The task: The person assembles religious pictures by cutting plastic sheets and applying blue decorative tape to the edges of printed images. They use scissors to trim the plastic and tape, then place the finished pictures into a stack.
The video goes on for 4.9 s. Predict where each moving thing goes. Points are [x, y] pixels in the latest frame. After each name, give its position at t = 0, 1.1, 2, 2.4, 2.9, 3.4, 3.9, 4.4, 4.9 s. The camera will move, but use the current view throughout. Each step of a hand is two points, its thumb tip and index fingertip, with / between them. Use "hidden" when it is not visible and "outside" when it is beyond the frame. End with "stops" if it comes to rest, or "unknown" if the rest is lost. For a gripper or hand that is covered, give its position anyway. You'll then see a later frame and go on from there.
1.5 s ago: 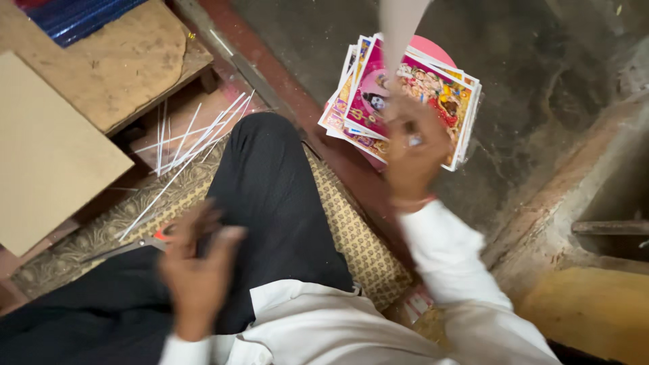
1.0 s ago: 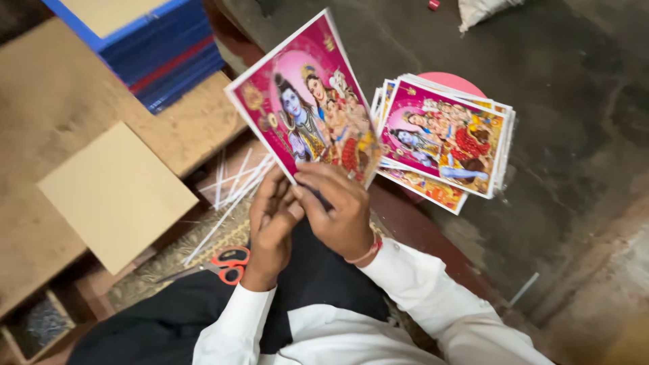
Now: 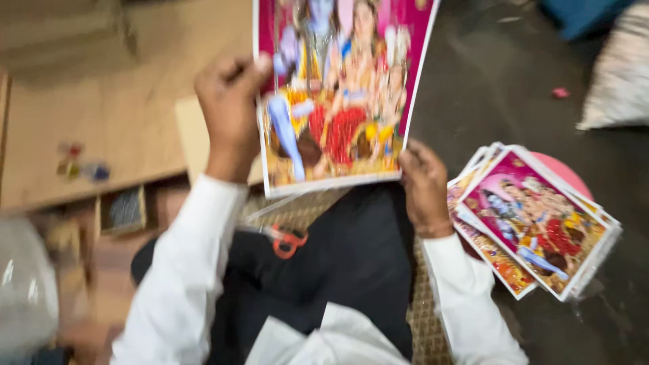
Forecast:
pink deity print: [340, 81] [235, 142] [231, 139] [232, 142] [228, 140] [221, 146] [235, 153] [247, 159] [247, 159]
orange-handled scissors: [276, 235] [276, 235] [276, 235] [276, 235] [272, 239] [299, 229] [288, 217] stops
left hand: [266, 61]/[267, 68] [220, 204]/[209, 174] [224, 202]/[208, 175] [225, 202]/[201, 176] [197, 185]/[190, 188] [255, 189]/[264, 192] [279, 186]/[282, 190] [291, 189]/[292, 187] [291, 190]/[293, 187]
right hand: [401, 152]/[400, 137] [289, 185]/[292, 162] [289, 179]/[288, 163] [293, 192]/[294, 183] [294, 253]/[294, 236] [318, 233]/[305, 242] [309, 226]/[301, 233] [308, 229]/[307, 238] [306, 231]/[304, 232]

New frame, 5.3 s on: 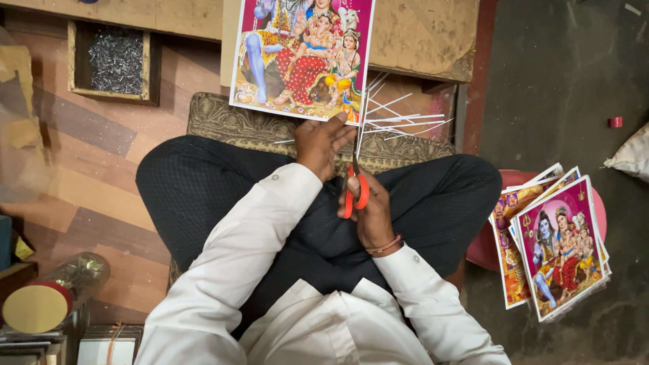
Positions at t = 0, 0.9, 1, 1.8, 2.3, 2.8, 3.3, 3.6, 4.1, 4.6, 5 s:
pink deity print: [302, 51] [305, 47] [305, 46] [315, 47] [317, 50] [317, 52] [317, 53] [317, 52] [327, 56] [328, 55] [331, 60]
orange-handled scissors: [356, 165] [357, 167] [356, 168] [361, 165] [361, 164] [362, 164] [361, 165] [360, 164] [368, 157] [367, 153] [373, 152]
left hand: [342, 116]/[341, 112] [344, 117]/[345, 113] [344, 116]/[346, 112] [349, 120]/[351, 115] [349, 119]/[351, 116] [349, 121]/[352, 118] [350, 122]/[353, 119] [349, 122]/[352, 119] [353, 131]/[353, 126] [354, 132]/[355, 129] [357, 137]/[357, 133]
right hand: [354, 178]/[343, 176] [347, 184]/[346, 168] [348, 182]/[347, 168] [356, 175]/[350, 164] [360, 175]/[349, 165] [360, 175]/[350, 165] [355, 176]/[350, 165] [354, 175]/[349, 166] [367, 158]/[353, 162] [366, 155]/[355, 163] [372, 146]/[362, 155]

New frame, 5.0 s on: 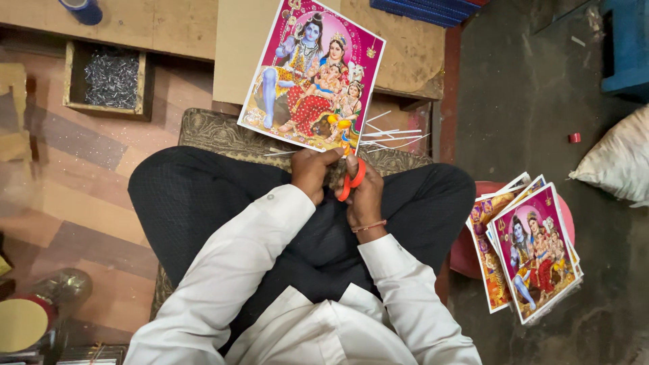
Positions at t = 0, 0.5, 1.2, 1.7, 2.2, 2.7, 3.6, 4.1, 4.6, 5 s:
pink deity print: [314, 79] [310, 83] [311, 91] [310, 96] [311, 102] [280, 74] [277, 35] [275, 35] [276, 33] [279, 30]
orange-handled scissors: [355, 162] [358, 156] [363, 153] [368, 144] [373, 131] [380, 123] [381, 62] stops
left hand: [340, 150]/[340, 146] [339, 156]/[342, 153] [337, 167]/[338, 159] [334, 170]/[334, 165] [330, 173]/[331, 171] [317, 149]/[313, 150] [253, 113]/[244, 70] [245, 114]/[230, 68] [248, 110]/[229, 70] [247, 105]/[227, 65]
right hand: [354, 157]/[345, 167] [357, 146]/[348, 154] [363, 139]/[352, 150] [366, 129]/[357, 140] [370, 116]/[364, 128] [368, 123]/[369, 131] [315, 124]/[326, 88] [310, 121]/[318, 93] [311, 120]/[321, 89] [313, 115]/[324, 88]

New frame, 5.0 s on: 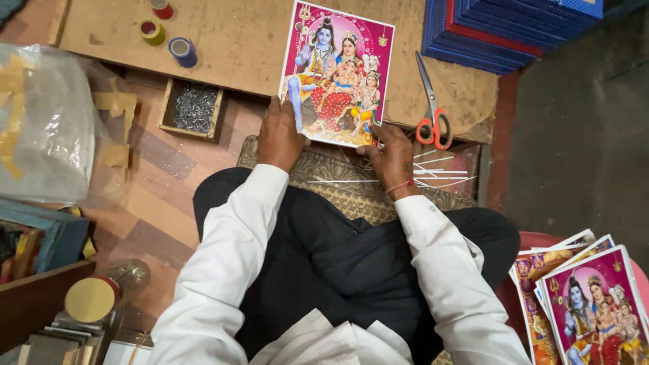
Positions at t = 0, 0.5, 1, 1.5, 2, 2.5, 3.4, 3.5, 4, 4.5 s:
left hand: [302, 138]/[290, 103] [303, 129]/[296, 112] [301, 128]/[297, 115] [301, 138]/[286, 125] [299, 138]/[286, 132] [256, 126]/[241, 115] [72, 139]/[43, 139] [69, 136]/[39, 137] [17, 132]/outside [17, 134]/outside
right hand: [361, 150]/[373, 127] [365, 144]/[383, 118] [366, 143]/[383, 116] [367, 145]/[382, 125] [368, 144]/[383, 126] [403, 135]/[403, 131] [372, 178]/[379, 169] [372, 179]/[379, 170] [372, 183]/[381, 172] [374, 185]/[380, 175]

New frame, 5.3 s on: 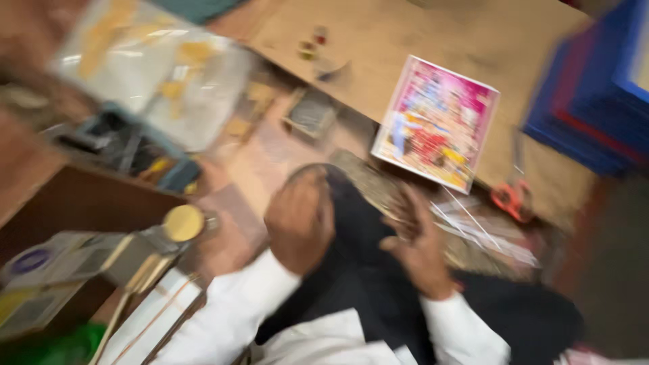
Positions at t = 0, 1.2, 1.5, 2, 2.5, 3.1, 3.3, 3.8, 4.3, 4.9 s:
orange-handled scissors: [516, 179] [516, 179] [516, 179] [516, 179] [511, 176] [450, 288] [442, 289] [435, 285] [430, 280] [431, 281]
clear plastic sheet: [340, 152] [476, 249] [458, 227] [406, 182] [389, 149] [400, 165] [409, 162] [410, 156] stops
left hand: [319, 193]/[318, 184] [402, 253]/[414, 245] [403, 258]/[418, 255] [391, 222]/[402, 216] [384, 186]/[392, 177] [407, 188]/[418, 173] [417, 194]/[427, 175] [416, 199]/[425, 181] [409, 203]/[419, 188] [411, 205]/[420, 189]
right hand: [388, 238]/[409, 192] [600, 277]/[599, 241] [584, 224]/[568, 196] [557, 158]/[572, 157] [498, 191]/[514, 191] [442, 317]/[432, 274] [427, 328]/[426, 280] [415, 319]/[422, 277] [409, 312]/[418, 273] [409, 310]/[420, 275]

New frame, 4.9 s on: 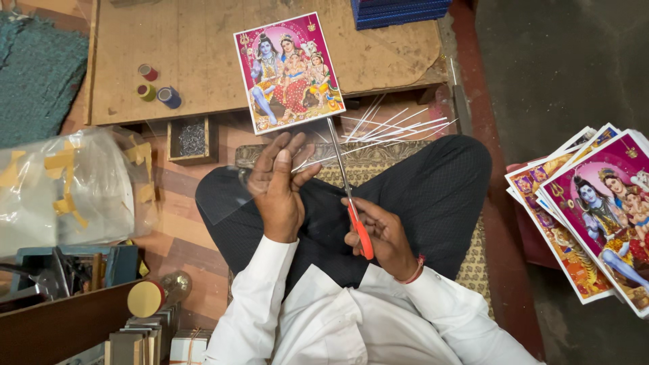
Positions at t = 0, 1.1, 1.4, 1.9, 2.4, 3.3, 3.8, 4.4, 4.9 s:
orange-handled scissors: [350, 198] [353, 195] [353, 194] [352, 193] [352, 187] [356, 177] [358, 169] [358, 169] [363, 162]
clear plastic sheet: [251, 117] [242, 99] [240, 91] [239, 86] [239, 77] [253, 65] [260, 66] [259, 67] [266, 75]
left hand: [283, 153]/[287, 135] [285, 149]/[290, 131] [284, 147]/[289, 130] [288, 147]/[293, 130] [290, 147]/[295, 130] [297, 151]/[304, 135] [301, 154]/[308, 139] [301, 156]/[310, 141] [305, 167]/[315, 152]
right hand: [350, 233]/[344, 199] [352, 231]/[348, 197] [350, 233]/[348, 196] [352, 227]/[347, 195] [346, 221]/[345, 189] [346, 212]/[347, 181] [346, 205]/[347, 173] [346, 202]/[348, 170] [348, 195]/[352, 164]

